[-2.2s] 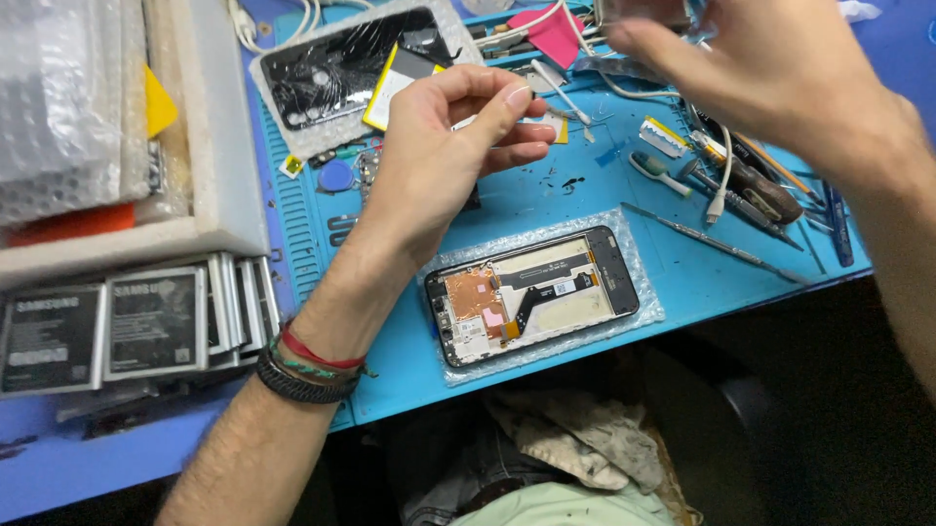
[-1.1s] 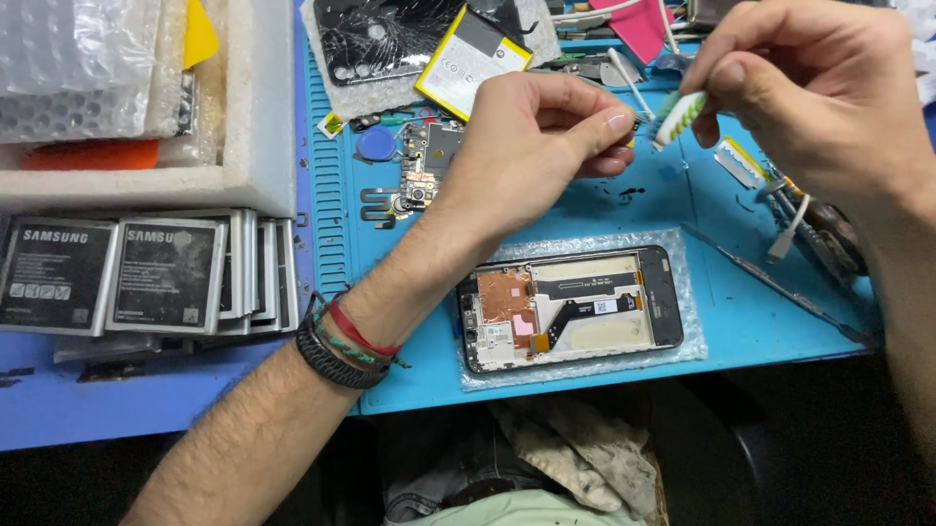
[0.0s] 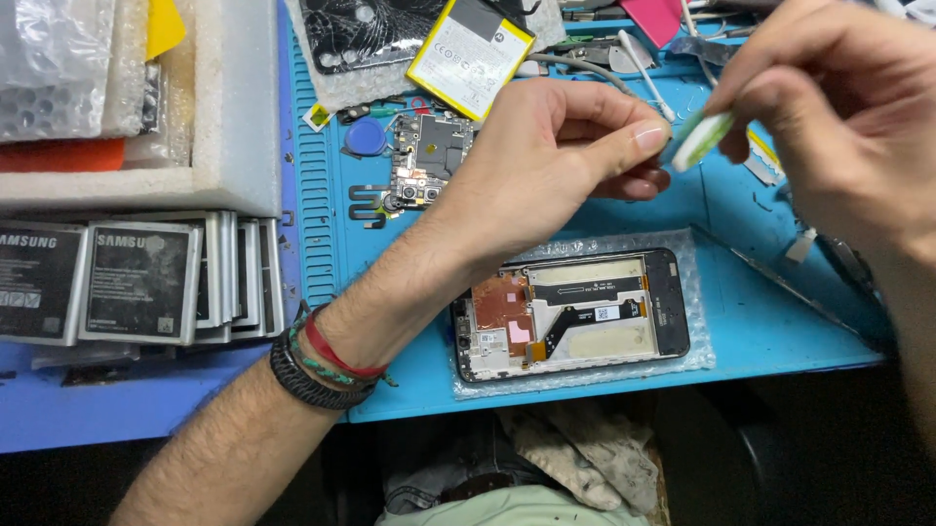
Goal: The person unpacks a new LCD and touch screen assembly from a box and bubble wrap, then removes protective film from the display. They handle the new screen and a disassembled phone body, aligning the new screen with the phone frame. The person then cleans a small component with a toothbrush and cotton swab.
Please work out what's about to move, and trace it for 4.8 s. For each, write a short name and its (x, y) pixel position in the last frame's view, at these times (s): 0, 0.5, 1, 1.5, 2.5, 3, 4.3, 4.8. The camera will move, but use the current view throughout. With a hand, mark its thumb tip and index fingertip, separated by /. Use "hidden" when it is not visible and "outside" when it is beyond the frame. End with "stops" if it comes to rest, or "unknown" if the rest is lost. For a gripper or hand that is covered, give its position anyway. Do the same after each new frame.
short green and white toothbrush: (706, 134) (691, 129) (725, 74) (693, 139) (738, 78) hidden hidden hidden
tiny black phone component: (670, 134) (662, 137) (659, 144) (658, 135) (665, 144) (647, 111) (691, 98) hidden
left hand: (662, 131)/(665, 147) (661, 133)/(663, 149) (658, 131)/(661, 147) (652, 125)/(655, 136) (663, 131)/(663, 142) (645, 104)/(645, 106) (666, 106)/(682, 95) (652, 83)/(661, 68)
right hand: (753, 49)/(730, 72) (722, 65)/(709, 99) (749, 35)/(719, 73) (749, 48)/(718, 81) (777, 59)/(742, 49) (718, 63)/(717, 65) (694, 122)/(720, 92) (671, 116)/(672, 83)

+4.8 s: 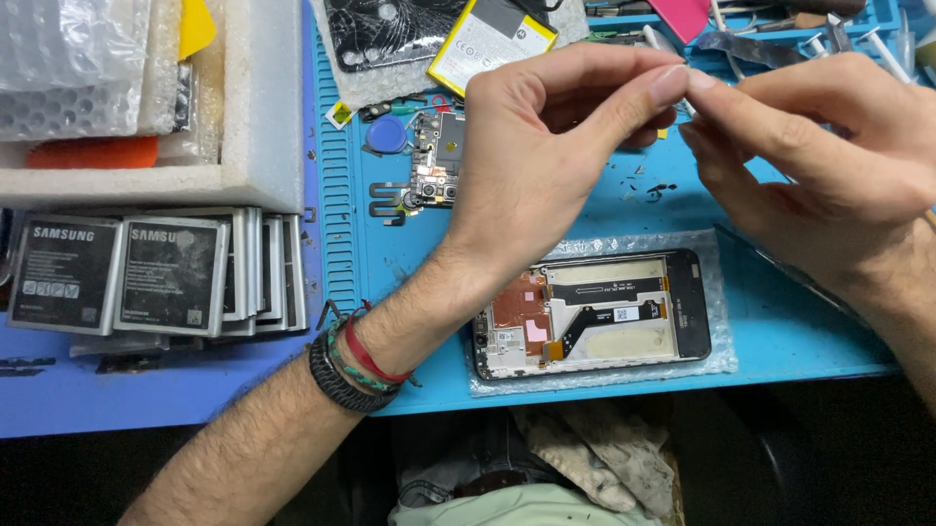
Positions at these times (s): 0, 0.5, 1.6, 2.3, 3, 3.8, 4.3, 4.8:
short green and white toothbrush: hidden hidden (726, 134) (804, 87) (802, 117) (806, 111) (781, 71) (778, 59)
tiny black phone component: hidden hidden hidden hidden (677, 112) (693, 108) (668, 86) (669, 96)
left hand: (676, 81)/(685, 65) (650, 78)/(650, 89) (670, 116)/(647, 70) (664, 99)/(653, 60) (670, 108)/(669, 61) (686, 115)/(688, 103) (664, 85)/(668, 96) (661, 93)/(666, 106)
right hand: (693, 114)/(696, 80) (621, 141)/(638, 107) (691, 117)/(736, 97) (867, 41)/(797, 49) (679, 107)/(688, 91) (683, 102)/(708, 97) (792, 59)/(773, 17) (809, 52)/(764, 47)

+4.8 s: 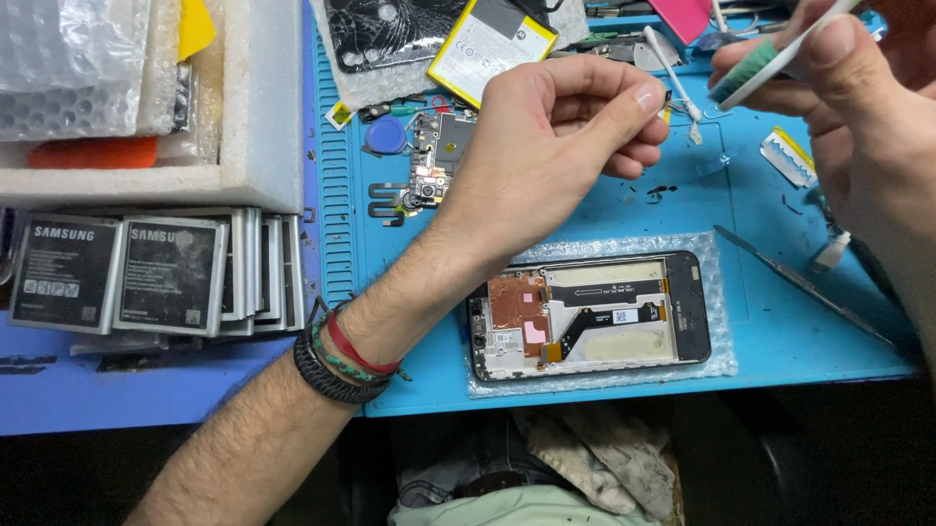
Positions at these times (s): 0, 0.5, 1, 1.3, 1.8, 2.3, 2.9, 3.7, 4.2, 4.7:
short green and white toothbrush: (780, 60) (725, 125) (758, 127) (729, 140) (730, 143) (728, 132) (697, 135) (661, 139) stops
tiny black phone component: (668, 96) (688, 146) (697, 145) hidden hidden hidden (673, 106) hidden hidden hidden
left hand: (660, 94)/(666, 106) (685, 136)/(682, 153) (691, 141)/(689, 159) (694, 144)/(693, 157) (695, 144)/(692, 160) (688, 139)/(682, 156) (667, 106)/(669, 113) (605, 50)/(644, 76) (594, 262)/(631, 282) outside
right hand: (812, 53)/(766, 47) (756, 70)/(740, 75) (804, 48)/(775, 72) (787, 66)/(768, 73) (792, 71)/(768, 80) (781, 72)/(761, 93) (678, 133)/(682, 112) (740, 77)/(726, 96) (731, 88)/(712, 78) (703, 70)/(713, 83)

